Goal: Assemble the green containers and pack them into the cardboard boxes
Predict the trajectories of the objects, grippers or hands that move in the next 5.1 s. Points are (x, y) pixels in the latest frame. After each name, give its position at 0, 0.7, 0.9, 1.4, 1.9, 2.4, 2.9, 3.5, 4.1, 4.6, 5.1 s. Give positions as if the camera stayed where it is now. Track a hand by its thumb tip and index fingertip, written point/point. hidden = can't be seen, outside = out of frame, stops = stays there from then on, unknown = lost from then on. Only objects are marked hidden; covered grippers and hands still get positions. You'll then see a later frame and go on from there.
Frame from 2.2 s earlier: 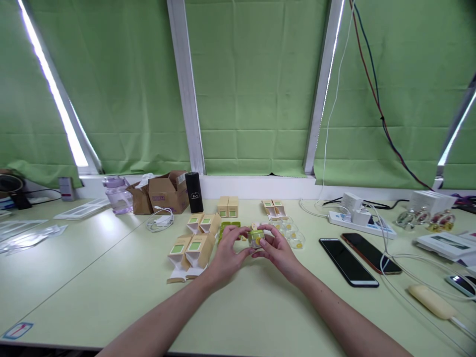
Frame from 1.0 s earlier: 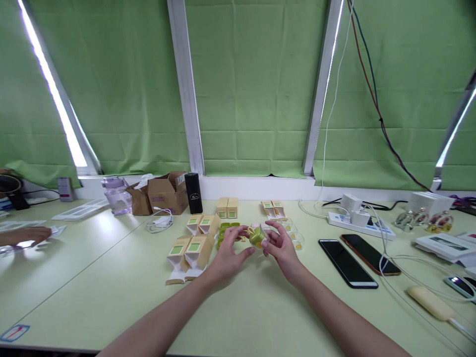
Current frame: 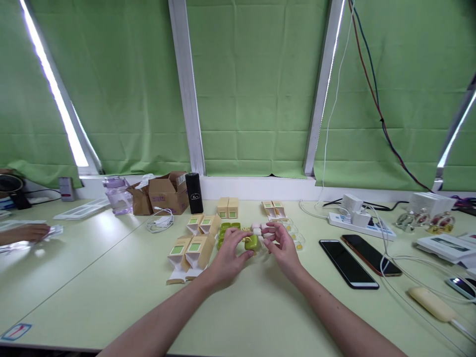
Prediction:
green container with clear base: (252, 243) (252, 255) (251, 256) (251, 257) (249, 257) (253, 260) stops
clear plastic container base: (264, 241) (277, 229) (275, 227) hidden hidden hidden hidden hidden hidden hidden hidden
small cardboard box with green label: (268, 209) (268, 209) (268, 209) (268, 209) (265, 205) (257, 198) (234, 207) (242, 212) (254, 239) (246, 229) (247, 222)
left hand: (253, 252)/(254, 236) (256, 264)/(257, 253) (257, 265)/(256, 254) (257, 268)/(258, 250) (250, 249)/(252, 243) (242, 236)/(244, 233) (231, 219)/(241, 217) (247, 221)/(244, 210) (238, 237)/(248, 237) (247, 238)/(241, 221) (244, 228)/(235, 209)
right hand: (263, 239)/(267, 226) (282, 225)/(281, 222) (282, 221)/(277, 219) (268, 216)/(267, 217) (267, 217)/(265, 214) (261, 210)/(255, 204) (253, 244)/(240, 225) (271, 233)/(272, 218) (274, 235)/(271, 220) (272, 236)/(271, 221) (266, 239)/(263, 224)

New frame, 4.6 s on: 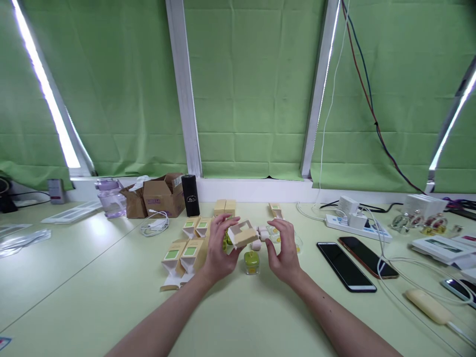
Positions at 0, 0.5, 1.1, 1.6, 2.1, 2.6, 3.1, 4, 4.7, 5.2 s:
small cardboard box with green label: (243, 234) (243, 226) (238, 223) (248, 230) (254, 227) (252, 228) (251, 229) (251, 230) (256, 228) (256, 228)
left hand: (244, 242)/(238, 224) (241, 232)/(232, 212) (234, 225)/(228, 209) (241, 230)/(237, 217) (243, 239)/(242, 222) (248, 244)/(247, 227) (247, 240)/(246, 228) (249, 241)/(247, 229) (257, 263)/(251, 223) (256, 257)/(250, 222)
right hand: (270, 240)/(269, 225) (264, 243)/(261, 228) (262, 245)/(256, 228) (260, 247)/(251, 232) (264, 241)/(257, 226) (262, 243)/(257, 226) (260, 245)/(255, 227) (260, 245)/(256, 227) (263, 238)/(261, 223) (262, 238)/(260, 224)

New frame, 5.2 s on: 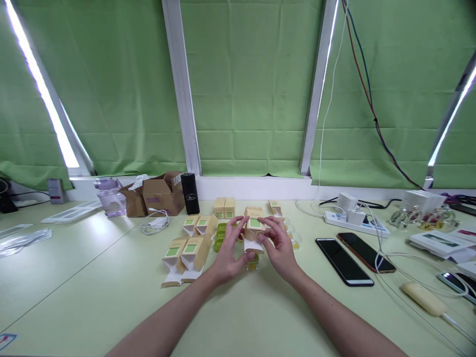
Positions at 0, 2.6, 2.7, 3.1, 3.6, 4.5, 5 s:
left hand: (256, 253)/(250, 218) (246, 239)/(242, 222) unknown
right hand: (261, 234)/(259, 220) (256, 243)/(252, 226) (256, 244)/(252, 226) (257, 242)/(254, 224) stops

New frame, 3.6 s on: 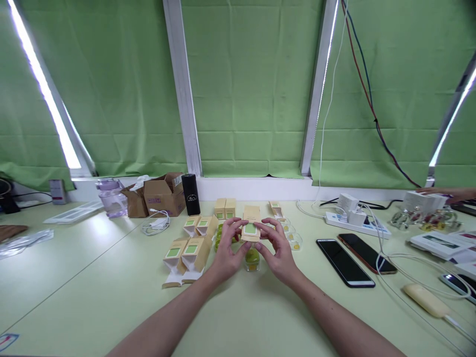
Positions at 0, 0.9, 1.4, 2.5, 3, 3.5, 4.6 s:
left hand: (250, 241)/(248, 224) (249, 240)/(248, 225) (249, 240)/(248, 225) (249, 239)/(248, 227) (248, 240)/(247, 227) (248, 238)/(248, 227) (245, 238)/(240, 217)
right hand: (257, 243)/(255, 225) (257, 242)/(255, 226) (257, 241)/(254, 226) (257, 240)/(254, 227) (257, 240)/(253, 227) (258, 239)/(253, 227) (254, 250)/(247, 232)

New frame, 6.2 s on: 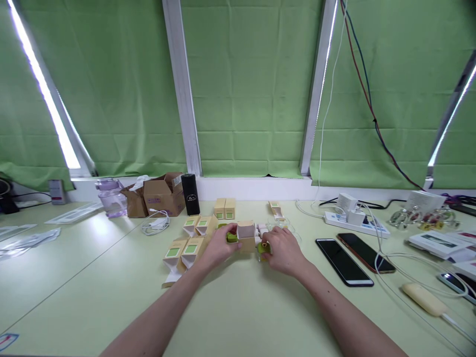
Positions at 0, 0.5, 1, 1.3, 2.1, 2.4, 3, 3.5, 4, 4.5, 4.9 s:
green container with clear base: (263, 250) (263, 250) (263, 250) (263, 250) (268, 229) (262, 226) (257, 231) (257, 235) (253, 243) (251, 249) (250, 249)
small cardboard box with green label: (246, 239) (246, 250) (246, 251) (247, 253) (248, 254) (250, 257) stops
left hand: (240, 245)/(241, 230) (244, 247)/(242, 225) (242, 239)/(247, 238) (241, 235)/(245, 229) (237, 240)/(244, 226) (239, 241)/(246, 227) (238, 243)/(246, 227) (236, 246)/(246, 227) stops
right hand: (265, 255)/(266, 249) (269, 254)/(267, 248) (268, 254)/(266, 247) (268, 255)/(266, 247) (270, 231)/(271, 226) (266, 232)/(266, 221) (260, 238)/(258, 226) (260, 240)/(257, 230) (257, 250)/(252, 240) (255, 255)/(252, 245) (256, 245)/(252, 246)

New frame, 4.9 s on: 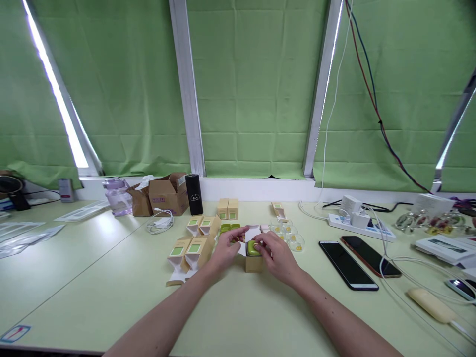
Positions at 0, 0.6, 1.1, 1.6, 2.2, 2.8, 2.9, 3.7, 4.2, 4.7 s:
left hand: (239, 246)/(249, 229) (240, 246)/(249, 228) (240, 247)/(250, 228) (240, 246)/(249, 228) (240, 243)/(250, 229) (250, 242)/(250, 230) (251, 242)/(250, 231) stops
right hand: (259, 245)/(255, 247) (257, 245)/(255, 249) (257, 246)/(254, 250) (262, 241)/(257, 244) (271, 235)/(264, 230) (268, 239)/(265, 230) (267, 240)/(264, 230) (266, 243)/(264, 230) (262, 242)/(262, 231) (260, 246)/(260, 231)

